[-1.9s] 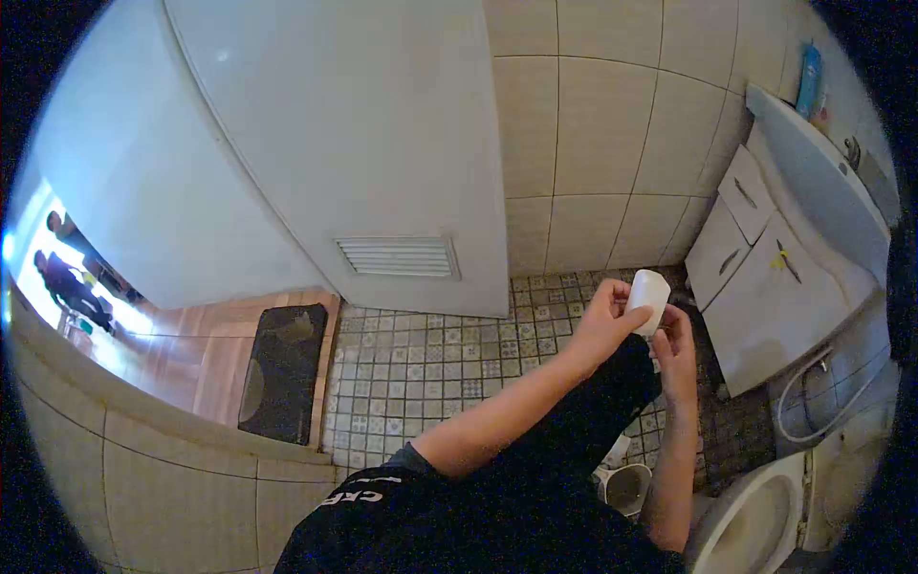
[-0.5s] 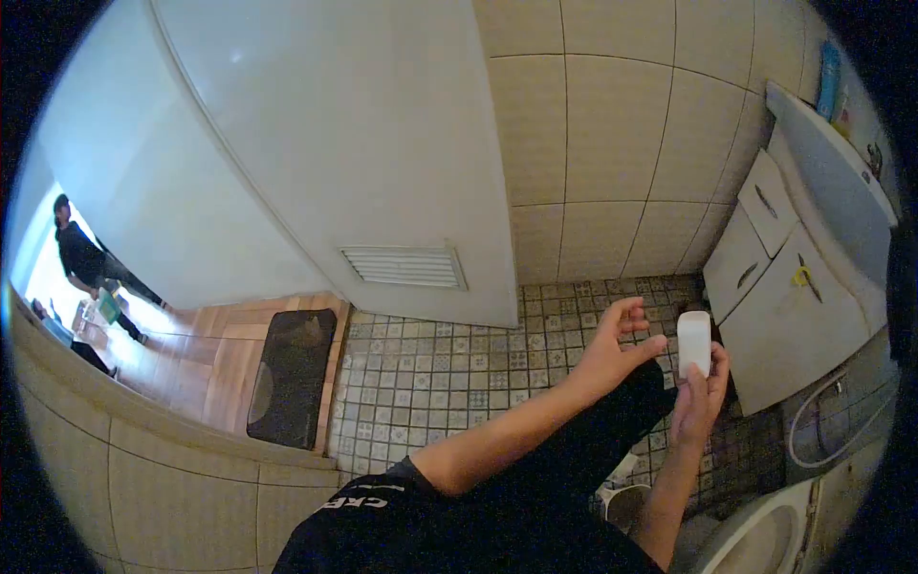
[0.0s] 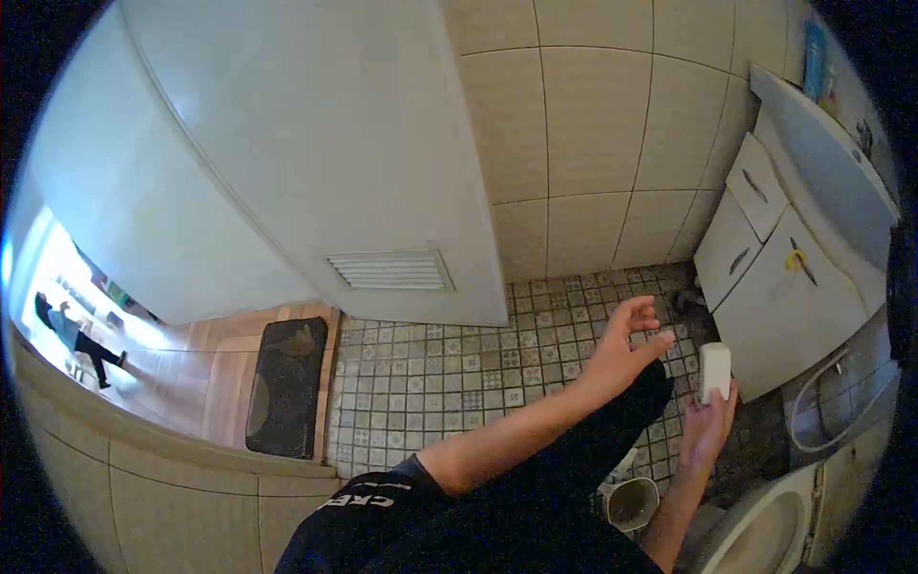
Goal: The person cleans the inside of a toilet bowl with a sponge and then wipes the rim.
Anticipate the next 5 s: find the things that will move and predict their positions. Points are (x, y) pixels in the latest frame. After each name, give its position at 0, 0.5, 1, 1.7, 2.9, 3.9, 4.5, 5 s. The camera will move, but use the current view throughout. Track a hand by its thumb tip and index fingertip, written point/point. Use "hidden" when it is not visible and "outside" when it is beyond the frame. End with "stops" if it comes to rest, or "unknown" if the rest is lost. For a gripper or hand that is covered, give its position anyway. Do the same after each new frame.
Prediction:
white sponge block: (714, 372) (744, 415) hidden (708, 561) (713, 556) (707, 553) (728, 530) (731, 522)
left hand: (666, 336)/(649, 298) (697, 358)/(688, 323) (789, 488)/(796, 472) (797, 503)/(805, 494) stops
right hand: (717, 387)/(725, 372) (751, 430)/(747, 415) unknown

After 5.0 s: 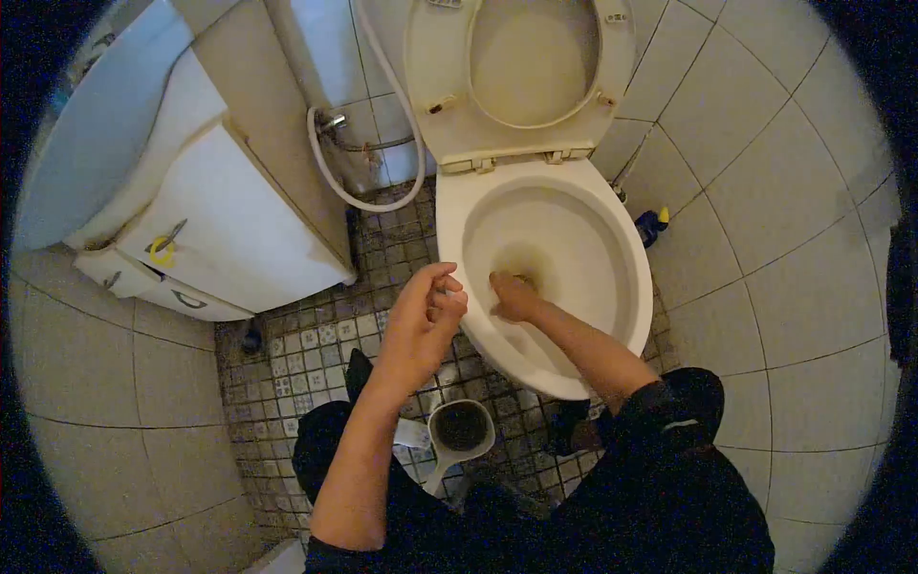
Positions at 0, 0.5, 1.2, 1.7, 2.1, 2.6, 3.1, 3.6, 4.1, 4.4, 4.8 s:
white sponge block: (495, 294) (484, 276) (498, 239) (484, 237) (483, 246) (481, 235) (484, 231) (488, 269) (500, 293) (498, 288) (493, 273)
left hand: (463, 296)/(454, 268) (460, 295)/(451, 269) (411, 277)/(401, 254) (403, 286)/(395, 263) (420, 286)/(413, 262) (450, 283)/(442, 259) (457, 285)/(449, 263) (463, 288)/(457, 265) (463, 288)/(455, 264) (472, 292)/(465, 266) (475, 291)/(470, 267)
right hand: (493, 313)/(492, 280) (477, 289)/(485, 262) (492, 254)/(503, 222) (484, 236)/(495, 212) (481, 248)/(494, 224) (477, 245)/(489, 222) (475, 237)/(496, 220) (487, 276)/(495, 245) (489, 292)/(499, 274) (490, 287)/(496, 273) (485, 277)/(491, 264)

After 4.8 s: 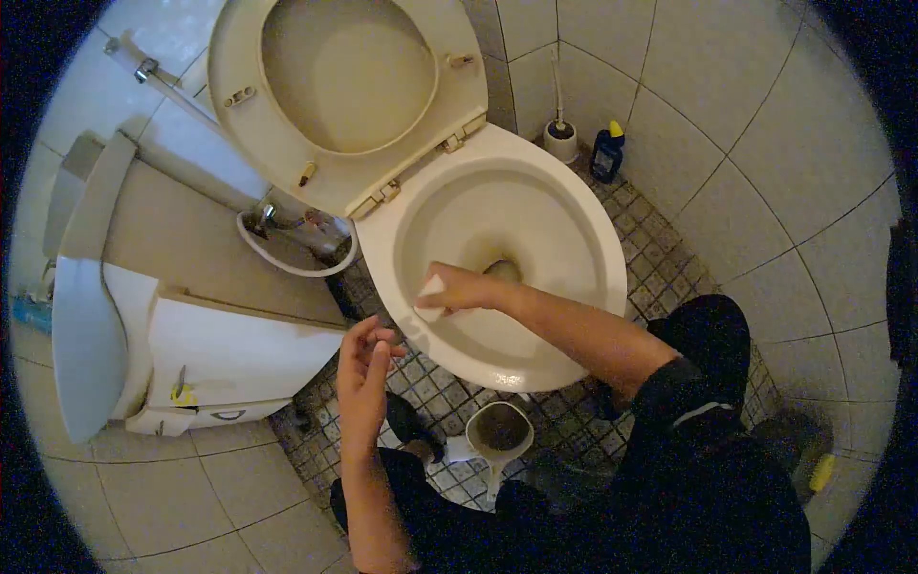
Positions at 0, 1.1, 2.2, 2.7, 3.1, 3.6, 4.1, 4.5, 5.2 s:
white sponge block: (430, 296) (451, 315) (547, 271) (573, 295) (586, 281) (581, 240) (587, 198) (582, 188) (591, 203)
left hand: (384, 342)/(376, 319) (370, 343)/(362, 321) (382, 340)/(369, 316) (367, 340)/(354, 319) (365, 341)/(353, 320) (376, 343)/(362, 322) (397, 333)/(386, 309) (406, 340)/(393, 317) (391, 365)/(380, 344)
right hand: (419, 306)/(430, 285) (442, 338)/(445, 310) (552, 301)/(538, 262) (587, 299)/(552, 277) (584, 277)/(551, 257) (585, 250)/(551, 219) (581, 207)/(582, 170) (574, 194)/(572, 158) (587, 213)/(595, 180)

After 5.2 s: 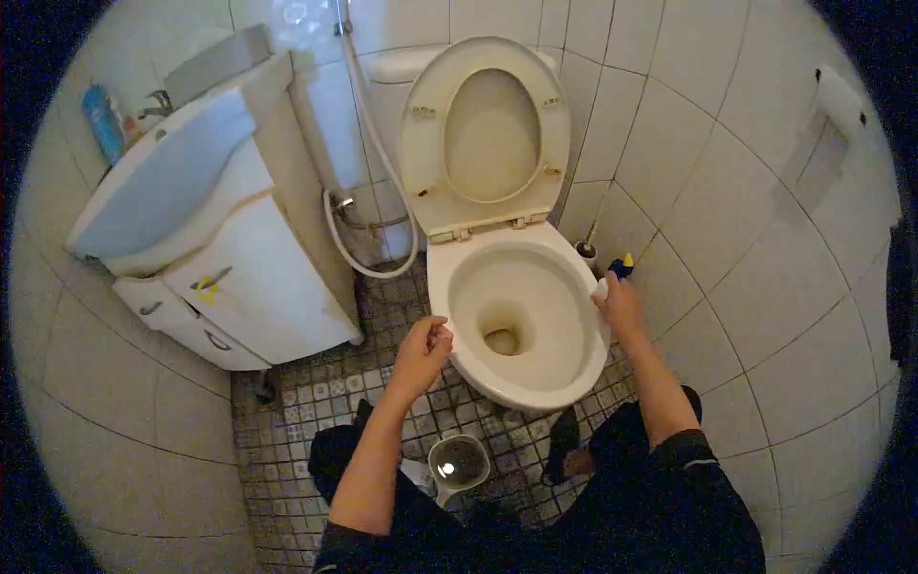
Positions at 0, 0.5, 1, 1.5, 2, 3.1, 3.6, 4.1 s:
white sponge block: (601, 291) (601, 375) (563, 391) (485, 378) (480, 378) (464, 357) (475, 383) (430, 295)
left hand: (449, 335)/(444, 320) (450, 385)/(447, 371) (450, 388)/(443, 375) (433, 373)/(429, 362) (435, 380)/(428, 367) (423, 391)/(413, 373) (421, 393)/(418, 377) (403, 384)/(398, 369)
right hand: (596, 297)/(609, 278) (588, 386)/(601, 354) (564, 401)/(564, 373) (492, 385)/(487, 363) (484, 382)/(476, 359) (460, 359)/(458, 335) (472, 378)/(469, 354) (431, 301)/(430, 282)

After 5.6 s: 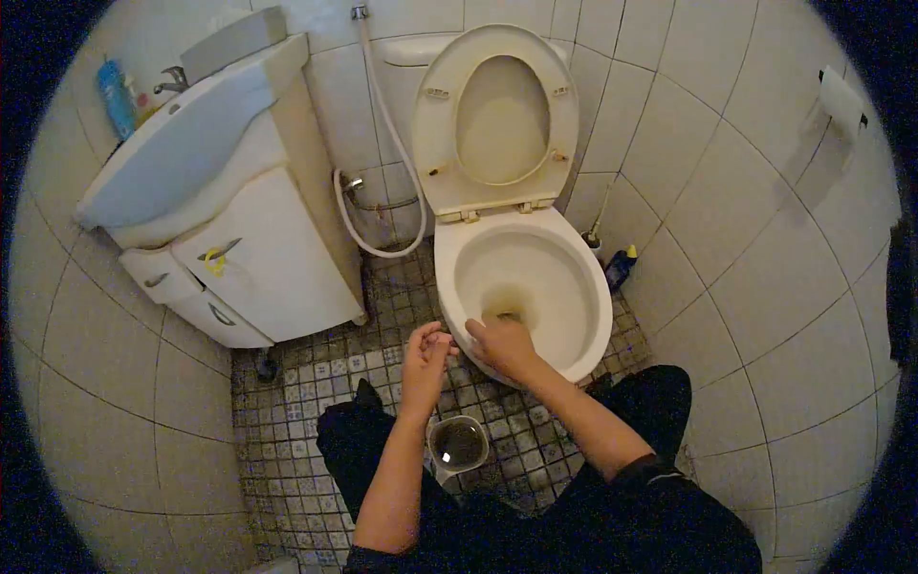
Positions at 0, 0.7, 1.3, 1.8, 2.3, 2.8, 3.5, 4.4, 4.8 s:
white sponge block: (473, 340) (598, 277) (599, 257) (594, 262) (564, 218) (539, 213) (565, 223) (609, 328) (604, 333)
left hand: (444, 334)/(440, 322) (458, 332)/(453, 321) (480, 336)/(475, 322) (480, 335)/(475, 323) (472, 331)/(467, 322) (480, 331)/(477, 319) (487, 330)/(484, 319) (485, 346)/(481, 333) (487, 357)/(482, 344)
right hand: (478, 348)/(478, 325) (592, 282)/(598, 261) (595, 263)/(601, 241) (591, 266)/(595, 246) (565, 227)/(565, 205) (542, 220)/(540, 199) (564, 232)/(561, 207) (604, 337)/(609, 313) (597, 347)/(601, 323)

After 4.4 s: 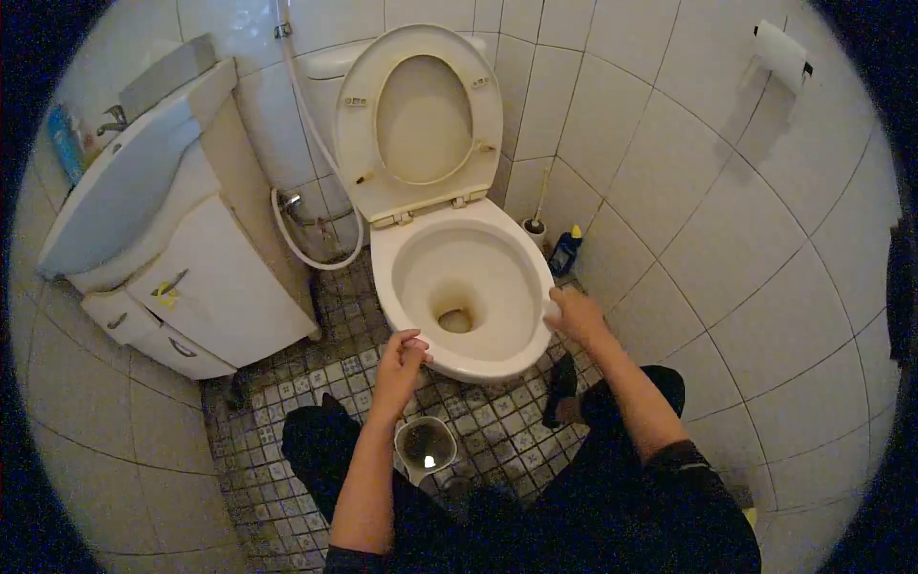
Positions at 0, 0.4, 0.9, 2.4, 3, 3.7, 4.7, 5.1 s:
white sponge block: (552, 310) (548, 316) (530, 347) (530, 362) (537, 326) (533, 327) (473, 285) (485, 284)
left hand: (422, 343)/(418, 331) (428, 355)/(422, 342) (412, 356)/(408, 344) (441, 367)/(428, 342) (433, 369)/(419, 344) (422, 370)/(412, 340) (447, 282)/(438, 261) (487, 298)/(481, 266)
right hand: (548, 320)/(550, 295) (542, 330)/(543, 306) (533, 347)/(533, 324) (535, 354)/(543, 331) (530, 329)/(532, 305) (525, 328)/(527, 304) (473, 300)/(473, 274) (494, 296)/(490, 261)

